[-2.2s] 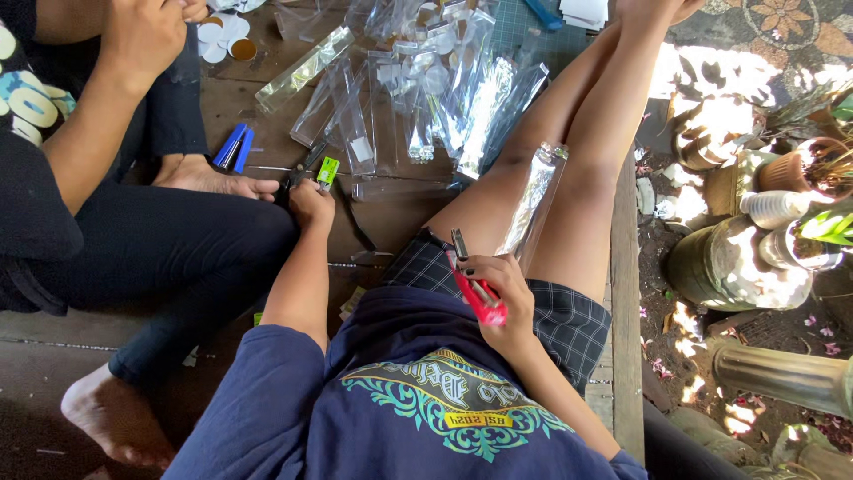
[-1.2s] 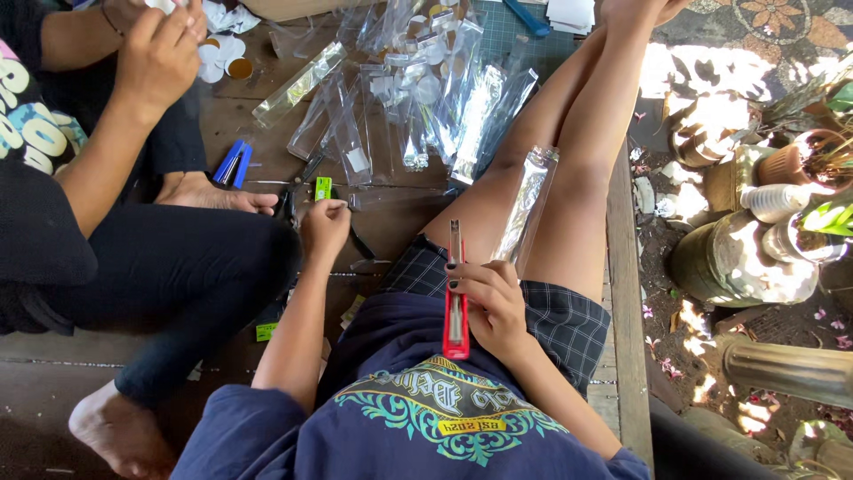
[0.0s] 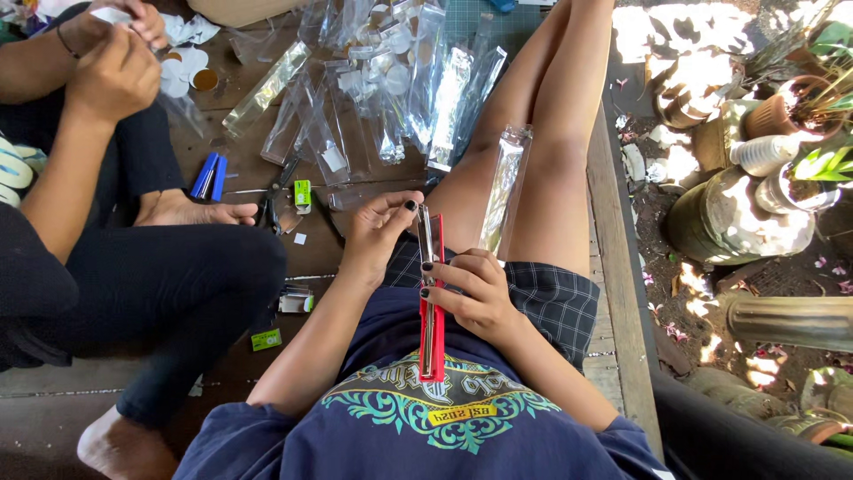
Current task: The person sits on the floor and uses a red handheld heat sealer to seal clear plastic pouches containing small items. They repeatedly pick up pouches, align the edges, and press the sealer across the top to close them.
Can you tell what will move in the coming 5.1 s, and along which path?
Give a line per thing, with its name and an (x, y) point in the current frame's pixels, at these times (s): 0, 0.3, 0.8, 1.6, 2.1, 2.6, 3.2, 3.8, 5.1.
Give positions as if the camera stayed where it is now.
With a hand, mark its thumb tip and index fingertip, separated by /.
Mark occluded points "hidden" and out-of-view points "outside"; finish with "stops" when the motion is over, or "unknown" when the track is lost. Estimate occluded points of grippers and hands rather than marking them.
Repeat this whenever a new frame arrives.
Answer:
red stapler: (431, 293) (429, 298) (429, 303) (434, 310) (432, 309) (435, 311) (477, 280) (445, 241) (468, 264)
small strip of staples: (420, 204) (414, 205) (413, 214) (420, 222) (418, 220) hidden hidden hidden hidden
left hand: (420, 206)/(422, 196) (408, 199)/(417, 194) (411, 199)/(418, 195) (423, 205)/(427, 203) (414, 202)/(418, 199) (432, 213)/(432, 205) (424, 227)/(434, 224) (407, 207)/(427, 196) (455, 270)/(471, 245)
right hand: (454, 298)/(423, 294) (451, 303)/(418, 300) (448, 303)/(420, 304) (450, 306)/(425, 310) (449, 306)/(423, 310) (449, 307)/(427, 311) (465, 295)/(462, 266) (464, 259)/(449, 230) (451, 280)/(485, 227)

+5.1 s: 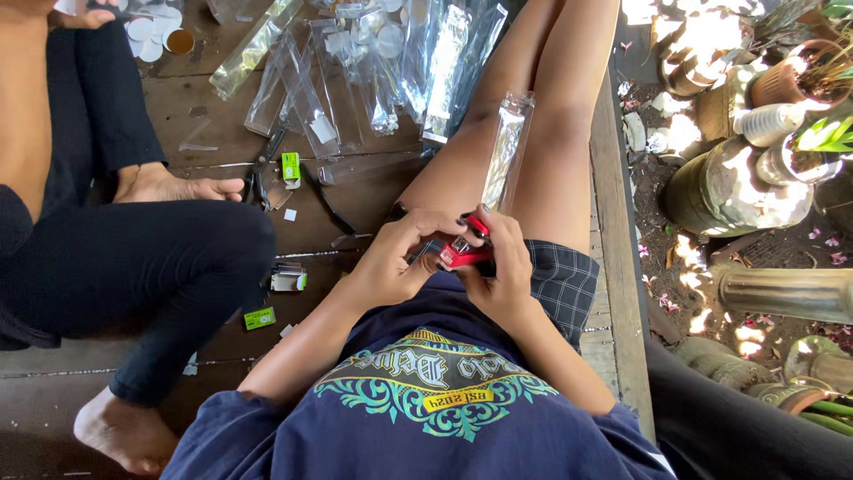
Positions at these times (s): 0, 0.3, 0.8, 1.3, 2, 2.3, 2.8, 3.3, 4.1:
red stapler: (465, 245) (462, 244) (586, 212) (588, 218) (490, 248) (502, 245) (504, 242) (522, 238) (540, 235)
long clear plastic sleeve: (505, 155) (505, 155) (503, 169) (520, 148) (372, 112) (380, 117) (387, 111) (461, 138) (506, 118)
left hand: (451, 252)/(468, 226) (446, 247)/(441, 219) (491, 206)/(473, 173) (493, 190)/(499, 160) (422, 163)/(393, 123) (417, 177)/(449, 162) (417, 180)/(431, 123) (476, 204)/(460, 149) (493, 232)/(472, 178)
right hand: (447, 263)/(484, 206) (445, 253)/(481, 201) (559, 205)/(586, 178) (561, 203)/(583, 187) (480, 250)/(470, 217) (472, 243)/(485, 221) (464, 243)/(490, 221) (489, 222)/(515, 213) (514, 213)/(539, 205)

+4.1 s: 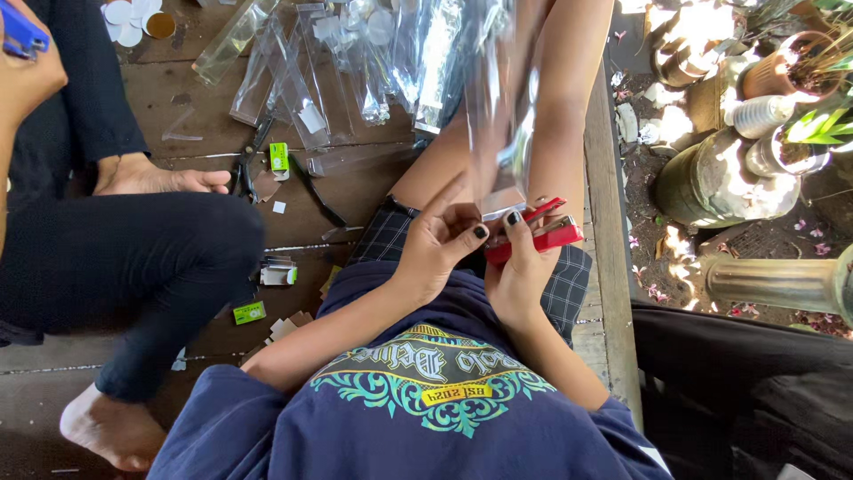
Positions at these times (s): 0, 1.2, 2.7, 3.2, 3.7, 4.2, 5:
red stapler: (536, 233) (478, 232) (465, 225) (456, 232) (497, 233) (495, 244) (515, 264)
long clear plastic sleeve: (503, 113) (481, 105) (397, 95) (338, 79) (364, 102) (342, 121) (344, 367)
left hand: (488, 230)/(467, 174) (457, 220)/(425, 180) (456, 220)/(445, 180) (402, 193)/(405, 162) (433, 205)/(444, 180) (459, 270)/(446, 211) (452, 283)/(450, 245)
right hand: (509, 211)/(535, 202) (486, 235)/(469, 229) (462, 242)/(457, 238) (470, 228)/(449, 207) (474, 215)/(481, 199) (458, 235)/(472, 215) (462, 257)/(492, 232)

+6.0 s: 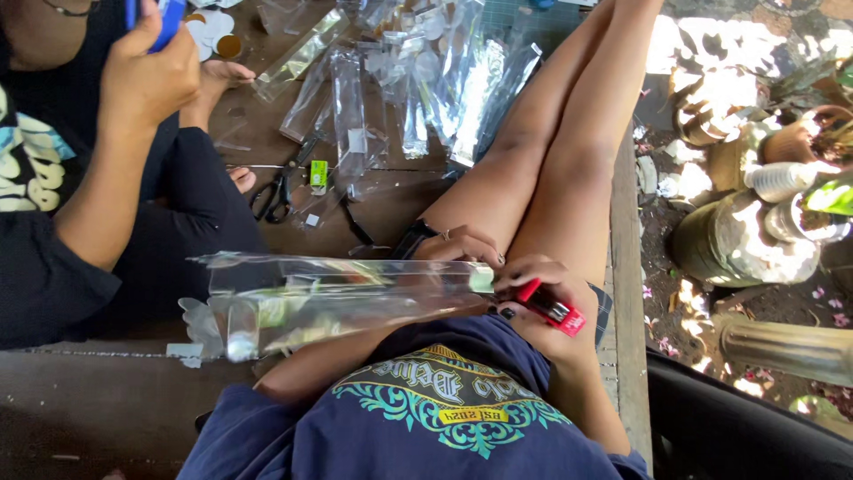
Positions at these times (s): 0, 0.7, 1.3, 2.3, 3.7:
red stapler: (546, 305) (533, 304) (544, 292) (541, 293) (484, 301)
long clear plastic sleeve: (346, 301) (338, 282) (274, 356) (283, 361) (306, 182)
left hand: (489, 307)/(496, 266) (455, 317)/(488, 259) (490, 318)/(482, 287) (502, 300)/(488, 291) (467, 308)/(473, 281)
right hand: (502, 305)/(505, 277) (495, 293)/(504, 267) (497, 290)/(512, 261) (498, 286)/(516, 273) (486, 314)/(457, 299)

